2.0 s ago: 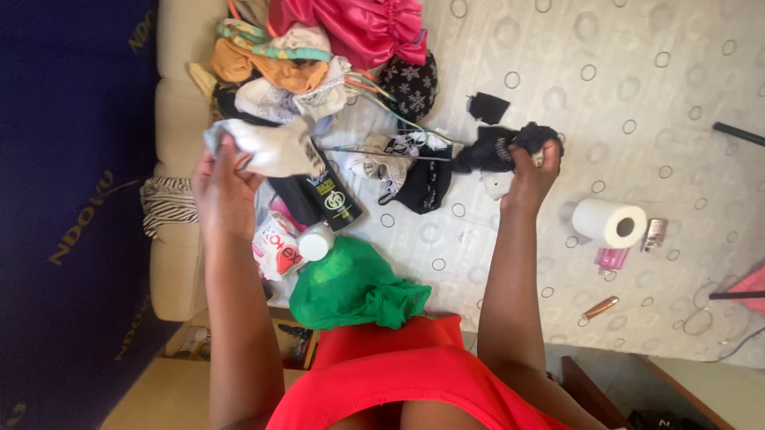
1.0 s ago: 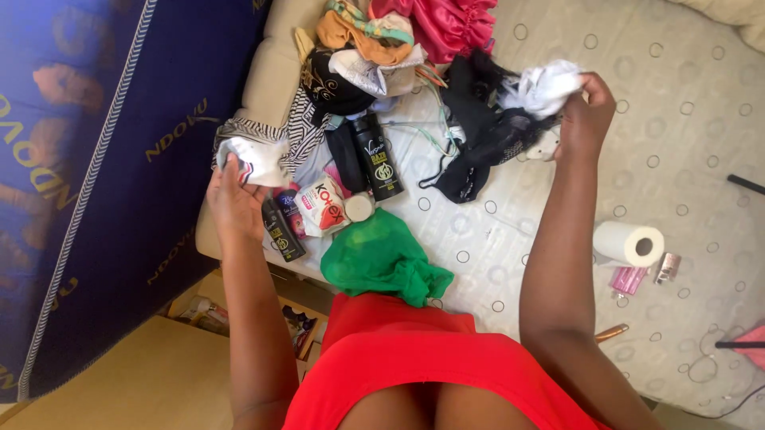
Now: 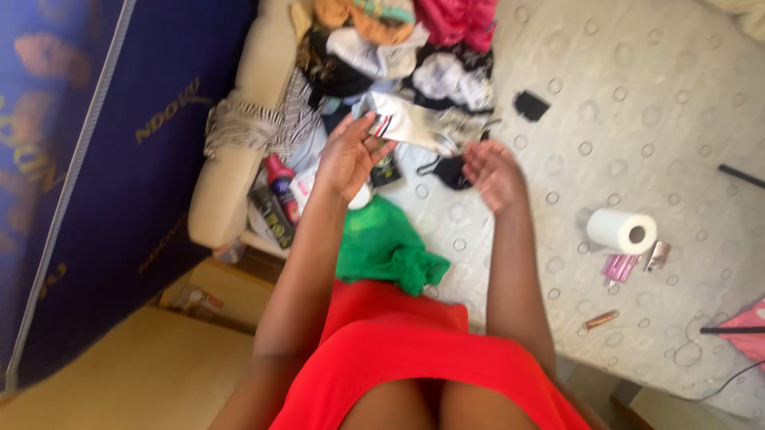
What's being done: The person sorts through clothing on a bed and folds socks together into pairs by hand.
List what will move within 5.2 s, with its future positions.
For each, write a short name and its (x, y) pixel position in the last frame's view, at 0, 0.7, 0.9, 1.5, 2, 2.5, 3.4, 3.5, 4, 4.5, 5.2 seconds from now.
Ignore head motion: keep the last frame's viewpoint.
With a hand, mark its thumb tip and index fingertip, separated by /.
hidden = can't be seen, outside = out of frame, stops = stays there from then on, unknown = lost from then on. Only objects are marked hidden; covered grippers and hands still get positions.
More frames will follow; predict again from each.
peach sock: hidden hidden hidden hidden outside outside (548, 55) (541, 80) (462, 220) (507, 286) (552, 319)
white sock with red stripes: (404, 123) (496, 179) stops
pink satin bonnet: (457, 21) outside outside stops
black sock with gray stripes: hidden hidden hidden hidden outside outside (540, 115) (540, 141) (507, 256) (524, 274) (524, 274)
left hand: (367, 120)/(370, 117) (354, 92)/(290, 45) (359, 94)/(299, 44) (357, 90)/(296, 33) (356, 85)/(300, 26) (355, 87)/(298, 32) (323, 80)/(292, 42) (312, 74)/(287, 42) (473, 221)/(473, 204) (504, 275)/(516, 258) (543, 312)/(549, 290)
right hand: (488, 151)/(486, 148) outside outside outside outside outside (572, 82)/(551, 70) (575, 95)/(551, 84) (489, 260)/(486, 251) (559, 312)/(558, 293) (575, 374)/(571, 359)

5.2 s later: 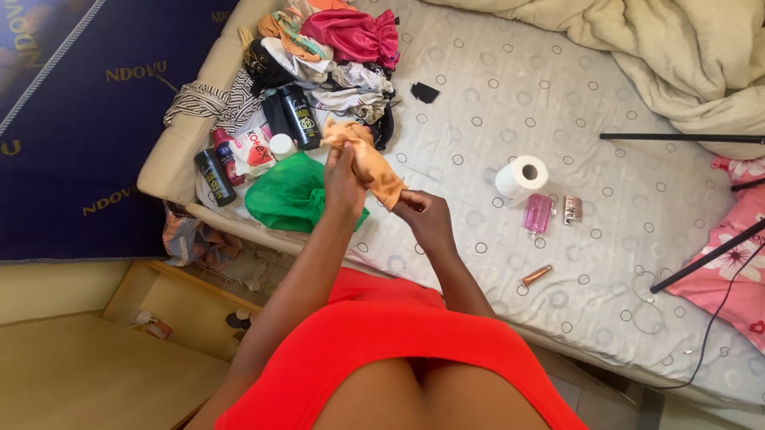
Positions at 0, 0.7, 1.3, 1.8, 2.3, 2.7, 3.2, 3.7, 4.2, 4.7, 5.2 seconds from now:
peach sock: (365, 161) (354, 179) (361, 179) (348, 176) (329, 172) (312, 166) (283, 162) (303, 151) (302, 155) (226, 142) (365, 172)
peach sock: hidden hidden hidden hidden hidden hidden hidden hidden hidden (419, 160) (392, 201)
left hand: (347, 144)/(352, 129) (358, 177)/(341, 167) (357, 182)/(330, 148) (350, 182)/(328, 152) (334, 183)/(319, 151) (318, 174)/(306, 151) (295, 166)/(293, 152) (308, 141)/(320, 137) (301, 146)/(314, 141) (189, 128)/(200, 114) (337, 130)/(379, 122)
right hand: (392, 206)/(392, 200) (402, 189)/(392, 181) (412, 189)/(394, 197) (388, 190)/(378, 188) (365, 188)/(354, 187) (337, 175)/(330, 173) (312, 171)/(303, 163) (326, 181)/(323, 161) (329, 173)/(326, 173) (441, 157)/(433, 160) (374, 190)/(376, 182)

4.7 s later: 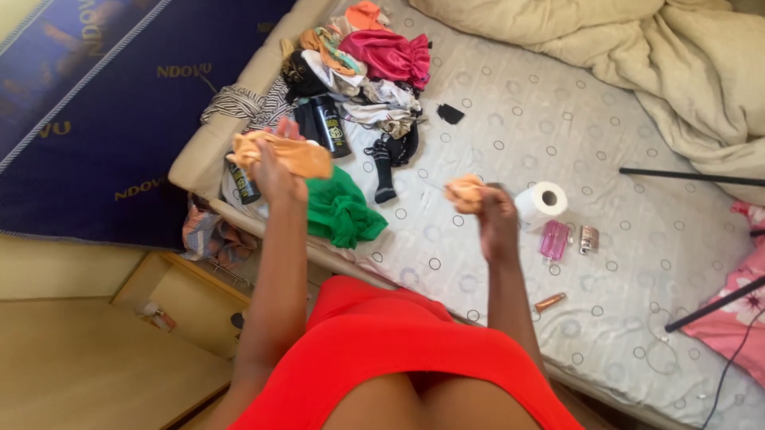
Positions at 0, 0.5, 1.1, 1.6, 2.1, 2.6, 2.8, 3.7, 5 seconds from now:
peach sock: (285, 155) (415, 198) (436, 198) (429, 202) (421, 206) (427, 187) (424, 180) (426, 210) (408, 188)
peach sock: (465, 192) (437, 228) (503, 233) (474, 232) (443, 231) (453, 211) (456, 206) (449, 226) (463, 243)
left hand: (257, 140)/(267, 128) (399, 156)/(435, 153) (388, 158)/(400, 141) (414, 174)/(424, 168) (424, 175)/(427, 172) (414, 184)/(421, 180) (411, 179)/(418, 177) (422, 178)/(428, 179) (345, 149)/(358, 144)
right hand: (487, 191)/(478, 194) (422, 215)/(422, 208) (481, 222)/(483, 223) (450, 206)/(454, 188) (434, 201)/(439, 200) (422, 204)/(430, 195) (426, 195)/(429, 190) (459, 179)/(455, 184) (458, 212)/(468, 213)

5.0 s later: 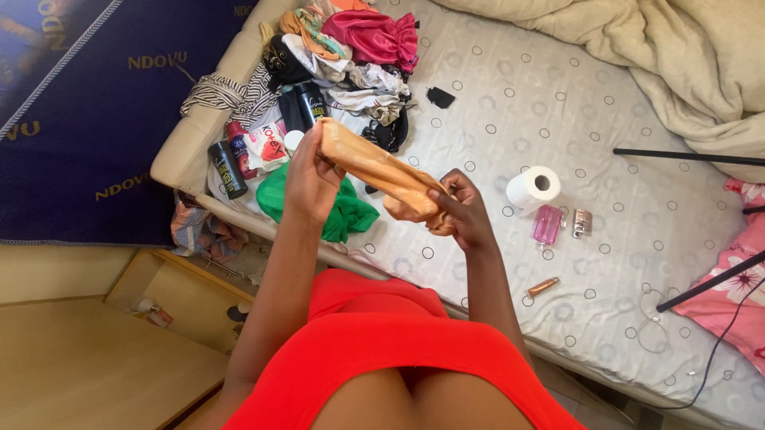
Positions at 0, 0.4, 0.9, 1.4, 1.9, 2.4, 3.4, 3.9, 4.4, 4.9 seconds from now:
peach sock: (380, 170) (408, 200) (400, 218) (389, 252) (412, 256) (445, 234) (454, 236) (453, 237) (465, 209) (465, 209)
peach sock: (440, 223) (468, 227) (461, 273) (434, 306) (461, 307) (488, 262) hidden hidden (507, 233) (498, 176)
left hand: (310, 133)/(324, 126) (379, 190)/(369, 175) (362, 164)/(377, 175) (355, 205)/(365, 213) (379, 215)/(382, 220) (424, 207)/(419, 211) (447, 235)/(450, 220) (422, 214)/(423, 204) (502, 235)/(505, 222) (485, 171)/(491, 171)
right hand: (433, 191)/(444, 192) (462, 184)/(466, 187) (433, 258)/(433, 257) (420, 264)/(421, 280) (450, 279)/(448, 286) (486, 255)/(486, 252) (482, 250)/(497, 245) (482, 252)/(498, 248) (522, 220)/(504, 218) (498, 194)/(512, 169)

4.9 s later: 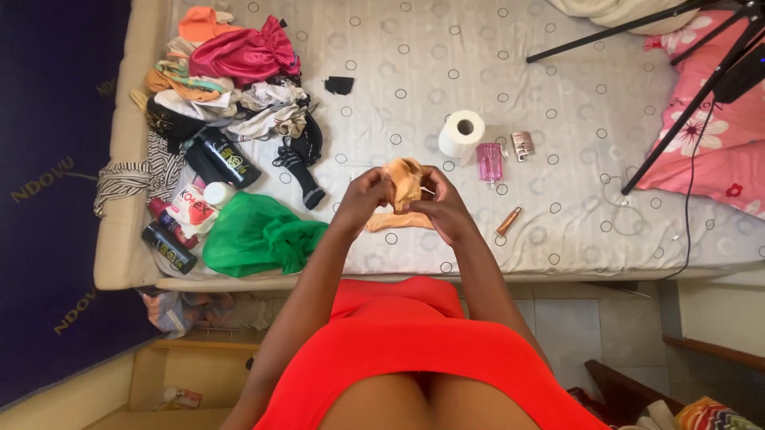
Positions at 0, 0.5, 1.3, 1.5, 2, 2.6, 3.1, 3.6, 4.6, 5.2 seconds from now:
peach sock: (404, 183) (373, 164) (389, 174) (375, 171) (361, 176) (361, 172) (366, 188) (371, 158) (387, 199) (423, 185)
left hand: (391, 182)/(398, 178) (371, 172)/(381, 168) (377, 189)/(375, 164) (362, 151)/(372, 159) (337, 140)/(358, 151) (330, 142)/(358, 154) (359, 165)/(361, 156) (338, 148)/(347, 148) (388, 220)/(390, 212) (389, 228)/(384, 219)
right hand: (410, 204)/(414, 170) (387, 169)/(382, 162) (391, 174)/(393, 161) (388, 176)/(387, 169) (380, 167)/(378, 163) (369, 160)/(374, 158) (371, 168)/(373, 165) (408, 151)/(406, 151) (441, 136)/(427, 150) (521, 122)/(502, 134)

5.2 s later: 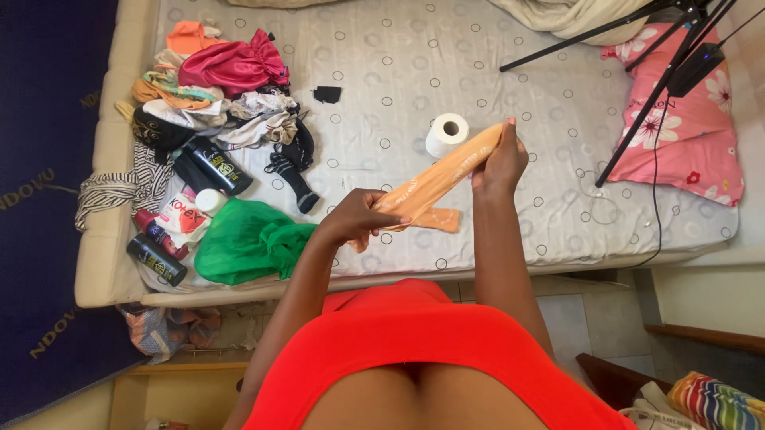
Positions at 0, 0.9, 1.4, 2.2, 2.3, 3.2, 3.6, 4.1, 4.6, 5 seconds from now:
peach sock: (430, 183) (406, 191) (388, 195) (396, 190) (395, 197) (407, 188) (397, 189) (400, 172) (393, 174) (381, 202)
left hand: (403, 222)/(396, 217) (376, 190)/(371, 191) (359, 174)/(364, 177) (350, 172)/(359, 178) (355, 171)/(363, 178) (353, 163)/(350, 180) (329, 150)/(338, 175) (356, 141)/(354, 168) (390, 181)/(387, 169) (376, 190)/(384, 192)
right hand: (514, 121)/(498, 132) (450, 167)/(445, 167) (419, 179)/(416, 178) (435, 193)/(437, 182) (434, 184)/(436, 184) (480, 143)/(469, 163) (458, 141)/(447, 164) (443, 134)/(441, 145) (396, 176)/(396, 160) (386, 216)/(383, 194)

